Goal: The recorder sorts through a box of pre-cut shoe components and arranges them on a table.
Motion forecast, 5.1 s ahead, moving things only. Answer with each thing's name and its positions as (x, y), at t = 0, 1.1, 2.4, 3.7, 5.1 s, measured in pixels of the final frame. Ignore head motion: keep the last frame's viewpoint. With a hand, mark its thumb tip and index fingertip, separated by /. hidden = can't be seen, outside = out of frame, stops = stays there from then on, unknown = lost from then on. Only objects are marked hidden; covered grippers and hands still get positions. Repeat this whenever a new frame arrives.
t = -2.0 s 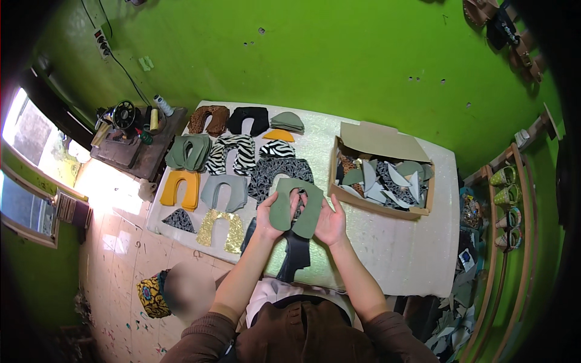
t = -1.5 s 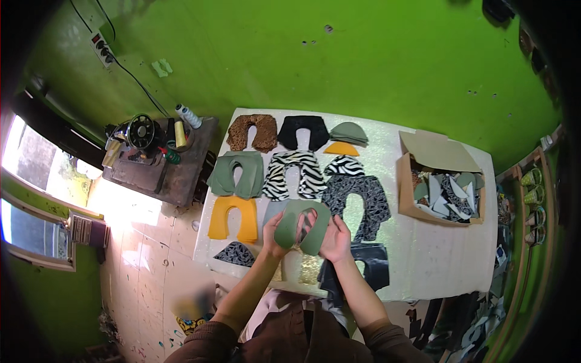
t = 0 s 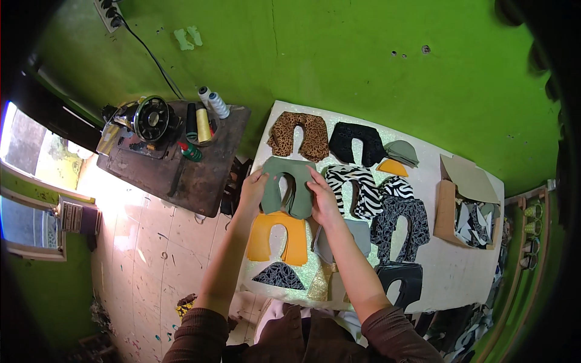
green U-shaped shoe upper: (288, 171) (287, 166) (304, 179) stops
left hand: (267, 174)/(271, 169) (280, 186)/(278, 164) (407, 258)/(409, 241) (378, 276)/(382, 258) (449, 247)/(449, 241)
right hand: (307, 183)/(305, 166) (285, 187)/(293, 165) (409, 256)/(414, 240) (391, 275)/(402, 256) (461, 245)/(461, 240)

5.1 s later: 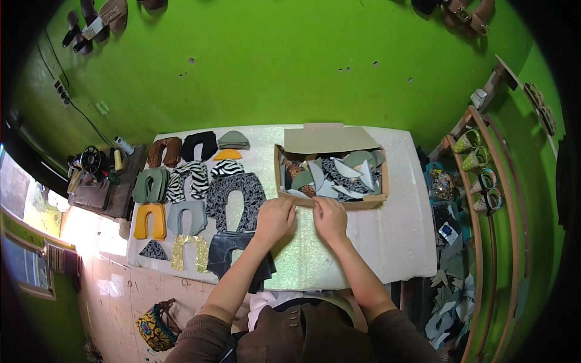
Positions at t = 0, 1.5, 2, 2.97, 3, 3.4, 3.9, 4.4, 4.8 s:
zebra-print half-moon piece: hidden (303, 175) (301, 195) (304, 168) (305, 168) (315, 177) (309, 184) (282, 200) (244, 197)
zebra-print half-moon piece: hidden hidden hidden (338, 167) (335, 166) (320, 174) (311, 182) (283, 199) (245, 196)
left hand: (294, 208)/(293, 202) (298, 178)/(301, 175) (295, 198)/(300, 197) (297, 172)/(302, 170) (296, 172)/(302, 170) (304, 170)/(315, 176) (307, 181)/(314, 181) (276, 199)/(283, 198) (241, 195)/(246, 194)
right hand: (318, 205)/(316, 199) (321, 177)/(318, 171) (314, 198)/(314, 196) (347, 161)/(345, 157) (344, 161)/(341, 158) (322, 170)/(319, 167) (312, 182)/(309, 175) (285, 211)/(286, 186) (251, 208)/(250, 188)

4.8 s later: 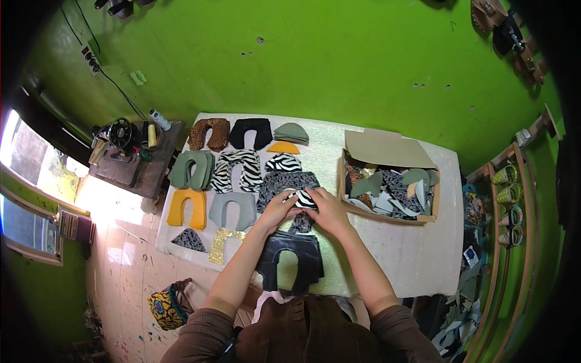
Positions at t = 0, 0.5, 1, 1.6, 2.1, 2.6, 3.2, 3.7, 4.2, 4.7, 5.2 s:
zebra-print half-moon piece: (302, 200) (282, 177) (283, 162) stops
zebra-print half-moon piece: (303, 199) (282, 177) (283, 162) stops
green half-moon piece: (373, 184) (373, 184) (373, 184) (373, 184) (373, 184) (373, 184) (373, 184) (375, 179) (373, 178) (382, 184) (358, 171)
green half-moon piece: hidden hidden hidden hidden (414, 176) (414, 176) (414, 176) (409, 176) (407, 176) (394, 184) (379, 170)
left hand: (297, 196)/(300, 194) (277, 188)/(275, 175) (277, 171)/(275, 160) (280, 180)/(280, 168) (312, 201)/(312, 189) (359, 216)/(358, 203) (360, 221)/(365, 203) (373, 194)/(376, 184) (369, 187)/(370, 178) (386, 190)/(382, 183) (350, 174)/(352, 174)
right hand: (306, 211)/(308, 190) (290, 190)/(293, 172) (289, 174)/(292, 155) (283, 182)/(288, 168) (314, 207)/(316, 189) (363, 223)/(364, 204) (380, 221)/(378, 210) (410, 182)/(411, 176) (409, 186)/(410, 180) (394, 185)/(393, 181) (378, 176)/(378, 169)

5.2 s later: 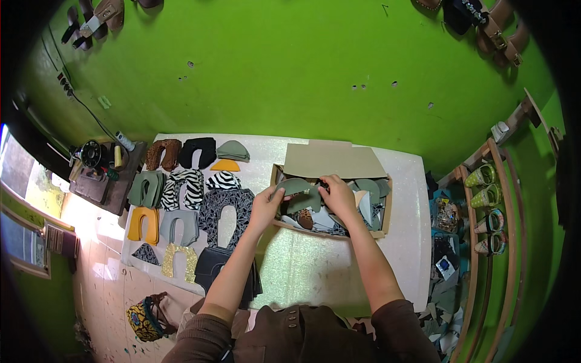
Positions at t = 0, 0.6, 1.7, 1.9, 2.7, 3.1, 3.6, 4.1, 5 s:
green half-moon piece: (292, 186) (289, 182) (309, 200) (309, 202) (312, 212) (288, 226) (255, 215) (234, 179) (237, 151)
green half-moon piece: (319, 183) (323, 178) (314, 196) (312, 200) (314, 210) (289, 225) (255, 214) (233, 178) (236, 150)
left hand: (284, 189)/(288, 189) (277, 188)/(285, 184) (295, 197)/(309, 196) (297, 198)/(311, 197) (305, 221)/(308, 214) (279, 230)/(284, 227) (242, 222)/(245, 222) (218, 184)/(219, 184) (223, 153)/(223, 148)
right hand: (320, 189)/(321, 182) (337, 183)/(338, 179) (328, 193)/(329, 190) (327, 194)/(327, 191) (326, 210)/(326, 205) (300, 226)/(299, 219) (269, 217)/(270, 210) (246, 183)/(247, 176) (248, 156)/(249, 151)

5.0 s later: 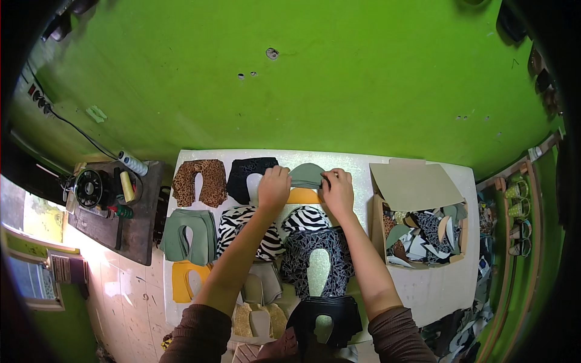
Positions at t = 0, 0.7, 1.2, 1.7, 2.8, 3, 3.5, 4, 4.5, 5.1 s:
black floral-patterned half-moon piece: (428, 225) (428, 225) (428, 225) (421, 218) (416, 232) (408, 234) (390, 249) (321, 286) (299, 306) (289, 313)
left hand: (290, 176)/(287, 170) (304, 184)/(305, 166) (375, 228)/(381, 211) (403, 241)/(402, 227) (401, 233)/(400, 231) (393, 238)/(390, 232) (364, 259)/(360, 253) (294, 292)/(291, 285) (278, 313)/(277, 306) (268, 318)/(268, 311)
right hand: (325, 180)/(325, 174) (313, 185)/(314, 169) (380, 233)/(378, 224) (415, 227)/(430, 209) (418, 237)/(421, 221) (415, 236)/(414, 225) (405, 247)/(405, 240) (344, 284)/(343, 274) (328, 304)/(321, 299) (315, 313)/(309, 306)

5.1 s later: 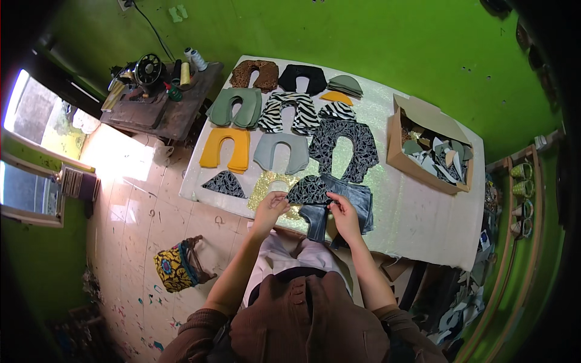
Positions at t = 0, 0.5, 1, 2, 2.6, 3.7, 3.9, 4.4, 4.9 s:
black floral-patterned half-moon piece: (309, 191) (245, 184) (229, 185) stops
left hand: (285, 200)/(286, 195) (229, 189)/(232, 185) (216, 192)/(218, 188) (219, 192)/(217, 186) (220, 188)/(221, 181) (322, 220)/(325, 211) (325, 216)/(328, 206) (352, 219)/(356, 210) (409, 203)/(411, 195)
right hand: (331, 204)/(326, 195) (269, 198)/(266, 190) (248, 201)/(247, 193) (244, 204)/(246, 190) (250, 202)/(251, 192) (335, 224)/(335, 220) (340, 219)/(340, 215) (358, 220)/(357, 215) (422, 205)/(421, 199)

